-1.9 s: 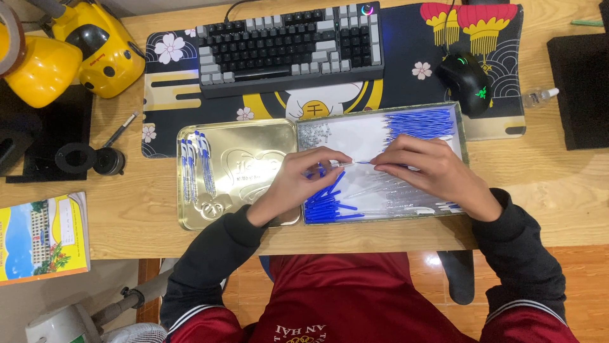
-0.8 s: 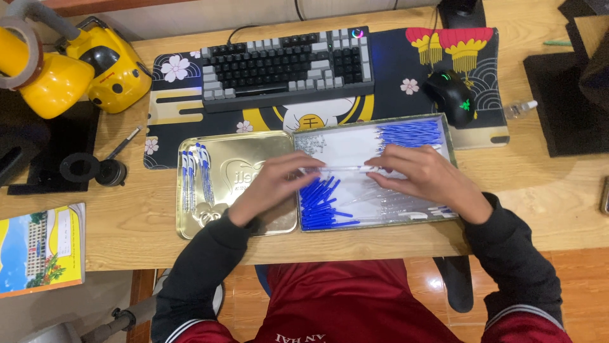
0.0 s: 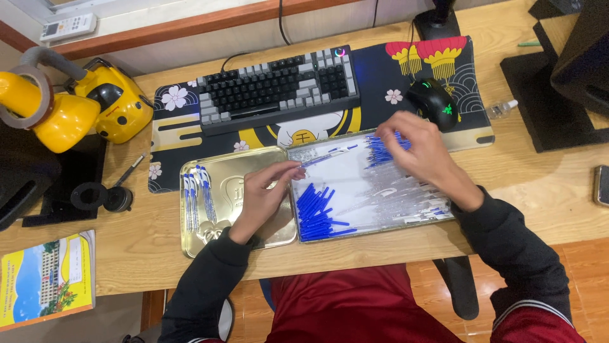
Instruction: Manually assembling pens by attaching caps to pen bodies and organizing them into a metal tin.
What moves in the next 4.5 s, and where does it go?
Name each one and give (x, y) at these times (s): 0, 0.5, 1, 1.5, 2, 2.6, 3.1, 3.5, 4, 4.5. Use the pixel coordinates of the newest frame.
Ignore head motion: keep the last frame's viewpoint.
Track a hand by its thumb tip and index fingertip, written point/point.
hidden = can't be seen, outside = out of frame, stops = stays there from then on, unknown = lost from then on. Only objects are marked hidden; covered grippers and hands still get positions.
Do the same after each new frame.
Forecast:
clear pen barrel with white clip: (324, 156) (296, 151) (310, 157) (315, 158) (320, 153) (321, 159) (333, 166) (330, 165) (337, 177) (280, 169)
blue pen cap: hidden hidden hidden hidden (388, 130) (369, 141) (356, 154) hidden hidden hidden
left hand: (297, 173)/(302, 165) (287, 169)/(292, 160) (293, 172)/(297, 162) (293, 174)/(298, 165) (290, 172)/(297, 166) (291, 174)/(296, 167) (304, 185)/(309, 178) (305, 184)/(310, 178) (309, 189)/(314, 182) (274, 197)/(273, 194)
right hand: (383, 134)/(379, 139) (364, 177)/(361, 171) (346, 197)/(341, 194) (340, 199)/(329, 198) (384, 137)/(386, 130) (371, 144)/(366, 138) (361, 154)/(341, 146) (352, 167)/(338, 139) (344, 181)/(337, 176) (353, 161)/(344, 140)

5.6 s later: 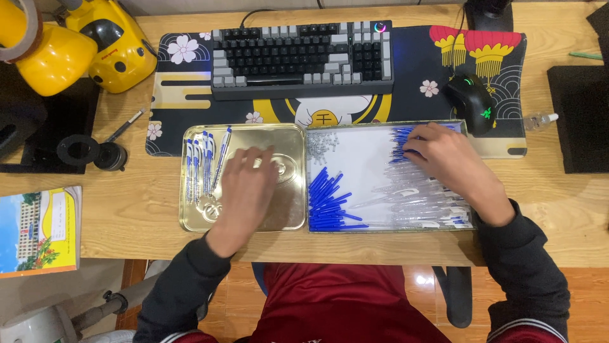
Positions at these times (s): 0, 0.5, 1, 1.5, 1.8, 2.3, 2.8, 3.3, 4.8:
clear pen barrel with white clip: hidden hidden (419, 177) (423, 178) (456, 161) (391, 160) (390, 162) (384, 166) (322, 154)
left hand: (272, 169)/(273, 153) (305, 167)/(318, 152) (311, 159)/(319, 152) (327, 147)/(329, 146) (336, 151)/(338, 142) (349, 165)/(356, 163) (348, 164)/(355, 161) (350, 169)/(354, 165) (328, 154)/(339, 139)
right hand: (409, 156)/(408, 151) (410, 154)/(410, 150) (405, 190)/(401, 184) (406, 187)/(405, 182) (424, 170)/(434, 162) (409, 163)/(410, 154) (405, 164)/(407, 157) (400, 170)/(401, 162) (411, 151)/(409, 145)

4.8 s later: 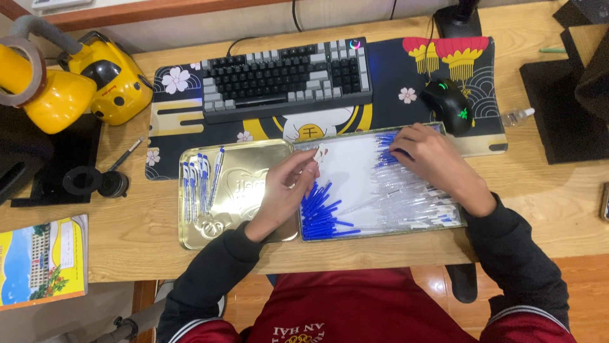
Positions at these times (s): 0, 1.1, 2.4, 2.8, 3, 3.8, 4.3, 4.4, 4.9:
clear pen barrel with white clip: (304, 167) (316, 174) (339, 189) (319, 179) (319, 170) (321, 176) (329, 186) (329, 185) (325, 182)
thin blue ink refill: hidden (402, 152) (355, 184) (348, 160) (331, 162) hidden hidden hidden hidden
blue pen cap: hidden hidden hidden hidden hidden (367, 193) (378, 172) (378, 171) (394, 166)
left hand: (310, 166)/(319, 151) (324, 176)/(333, 155) (338, 192)/(351, 172) (324, 180)/(322, 146) (320, 175)/(327, 154) (321, 179)/(335, 163) (328, 187)/(343, 170) (329, 187)/(343, 170) (326, 185)/(339, 165)
right hand: (394, 155)/(392, 150) (395, 156)/(394, 152) (368, 180)/(367, 177) (356, 204)/(346, 196) (343, 221)/(348, 221) (361, 203)/(356, 197) (368, 176)/(369, 171) (369, 176)/(368, 171) (387, 164)/(387, 138)

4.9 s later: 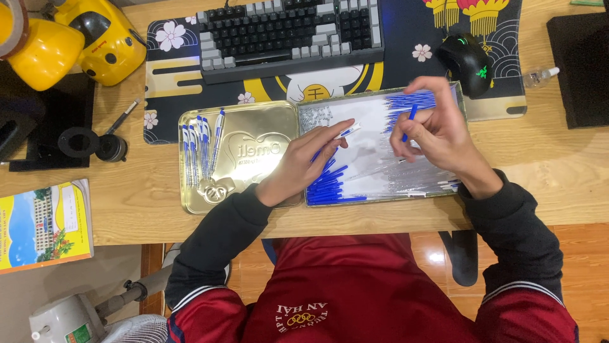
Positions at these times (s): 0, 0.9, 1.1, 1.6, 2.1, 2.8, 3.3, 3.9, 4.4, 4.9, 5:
clear pen barrel with white clip: (335, 140) (341, 145) (340, 147) (342, 145) (348, 153) (353, 162) (354, 152) (281, 139) (223, 134) (214, 134) (215, 135)
blue pen cap: (409, 123) (385, 131) (388, 130) (388, 132) (367, 148) (375, 160) (380, 152) hidden hidden hidden hidden
left hand: (336, 144)/(350, 121) (339, 149)/(359, 132) (339, 149)/(359, 133) (341, 150)/(361, 135) (344, 155)/(362, 143) (350, 163)/(366, 153) (348, 153)/(358, 140) (286, 143)/(283, 137) (223, 137)/(211, 116) (212, 134)/(199, 123) (212, 130)/(197, 117)
right hand: (403, 121)/(404, 92) (380, 135)/(375, 125) (382, 136)/(380, 128) (378, 138)/(374, 136) (370, 150)/(351, 121) (379, 163)/(364, 157) (374, 159)/(365, 149) (393, 127)/(378, 124) (384, 129)/(373, 130) (396, 127)/(389, 128) (407, 127)/(399, 120)

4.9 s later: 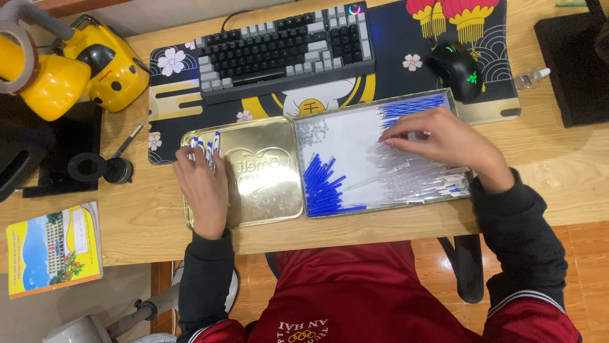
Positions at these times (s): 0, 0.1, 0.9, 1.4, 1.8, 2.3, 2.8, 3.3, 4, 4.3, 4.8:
clear pen barrel with white clip: hidden hidden (409, 144) (409, 147) (378, 148) (340, 164) (308, 130) (310, 131) (309, 130) (318, 136) (321, 141)
left hand: (213, 155)/(201, 146) (213, 152)/(199, 140) (281, 143)/(283, 133) (287, 146)/(291, 142) (308, 158)/(313, 144) (319, 177)/(331, 162) (278, 147)/(282, 137) (279, 148)/(284, 138) (280, 148)/(284, 138) (286, 153)/(290, 143) (289, 154)/(295, 146)
right hand: (390, 140)/(383, 142) (400, 140)/(393, 134) (406, 155)/(398, 150) (401, 158)/(399, 154) (379, 156)/(377, 154) (340, 172)/(337, 169) (342, 133)/(333, 130) (337, 138)/(317, 136) (338, 135)/(325, 133) (348, 126)/(341, 118) (358, 134)/(348, 128)

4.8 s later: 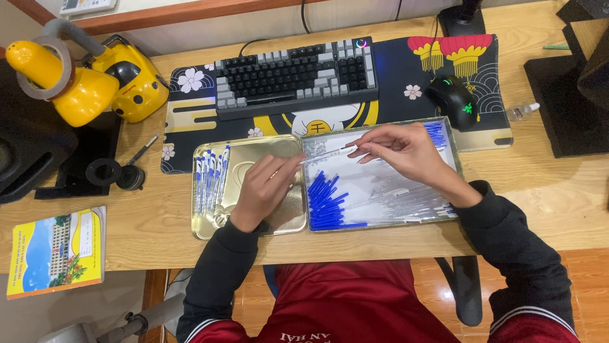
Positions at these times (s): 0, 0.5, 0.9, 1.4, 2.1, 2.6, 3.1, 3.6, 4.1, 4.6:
clear pen barrel with white clip: (328, 155) (331, 157) (330, 156) (330, 169) (328, 156) (333, 160) (335, 159) (336, 157) (339, 160) (339, 166)
thin blue ink refill: hidden hidden hidden hidden hidden (403, 146) (387, 141) (380, 146) (370, 152) (352, 163)
left hand: (298, 167)/(303, 159) (298, 168)/(304, 161) (301, 168)/(308, 161) (310, 175)/(315, 167) (307, 170)/(313, 161) (307, 172)/(314, 163) (309, 178)/(312, 161) (308, 176)/(312, 160) (309, 174)/(315, 162) (314, 182)/(318, 167)
right hand: (363, 151)/(354, 145) (363, 155)/(354, 148) (363, 158)/(349, 149) (347, 176)/(333, 165) (398, 155)/(397, 148) (398, 152)/(397, 148) (390, 150)/(382, 141) (385, 150)/(382, 144) (380, 152)/(376, 153) (358, 175)/(352, 153)

